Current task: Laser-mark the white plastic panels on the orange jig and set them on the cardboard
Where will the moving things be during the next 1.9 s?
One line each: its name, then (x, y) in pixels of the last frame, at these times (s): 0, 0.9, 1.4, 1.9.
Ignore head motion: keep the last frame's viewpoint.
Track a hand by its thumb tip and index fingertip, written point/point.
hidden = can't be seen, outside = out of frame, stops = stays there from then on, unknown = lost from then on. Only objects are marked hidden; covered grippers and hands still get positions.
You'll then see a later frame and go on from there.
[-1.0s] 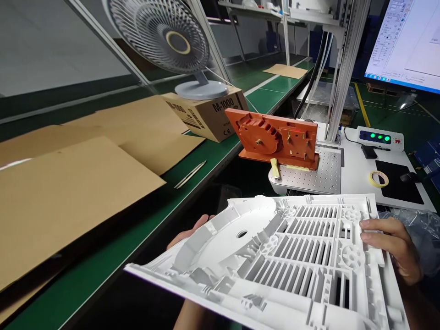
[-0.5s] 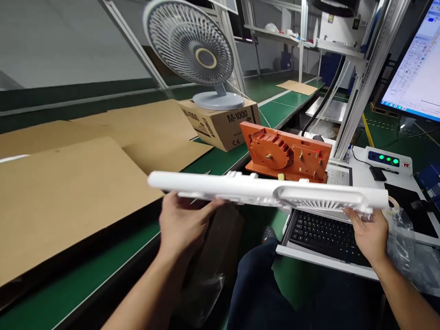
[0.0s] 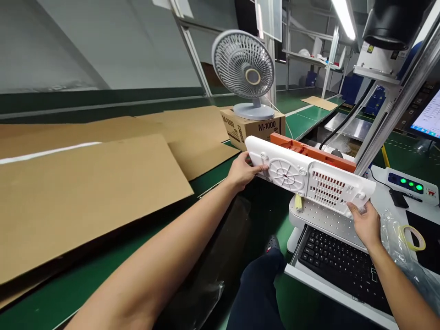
white plastic panel: (307, 178) (310, 167) (309, 168) (313, 171)
left hand: (271, 166)/(259, 153) (275, 157)/(267, 150) (274, 160)/(270, 155) (277, 168)/(261, 158)
right hand: (349, 201)/(353, 201) (347, 190)/(351, 190) (345, 191)/(350, 190) (348, 201)/(355, 195)

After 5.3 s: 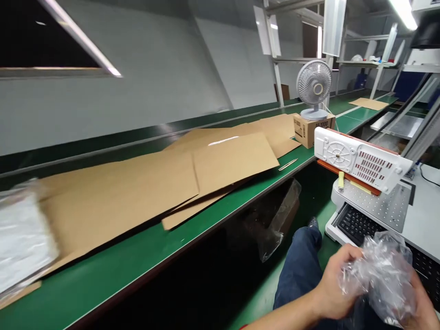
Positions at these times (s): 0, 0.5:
clear plastic bag: (382, 275) (389, 284)
left hand: (373, 287)/(358, 266) (390, 292)/(383, 265)
right hand: (388, 294)/(393, 257) (414, 282)/(421, 274)

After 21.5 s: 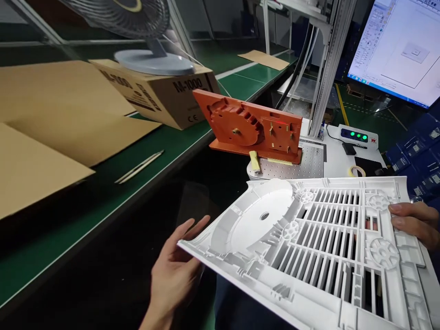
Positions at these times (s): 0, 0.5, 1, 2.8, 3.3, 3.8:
white plastic panel: (302, 234) (263, 171) (240, 134) (254, 130) (253, 127) (252, 126)

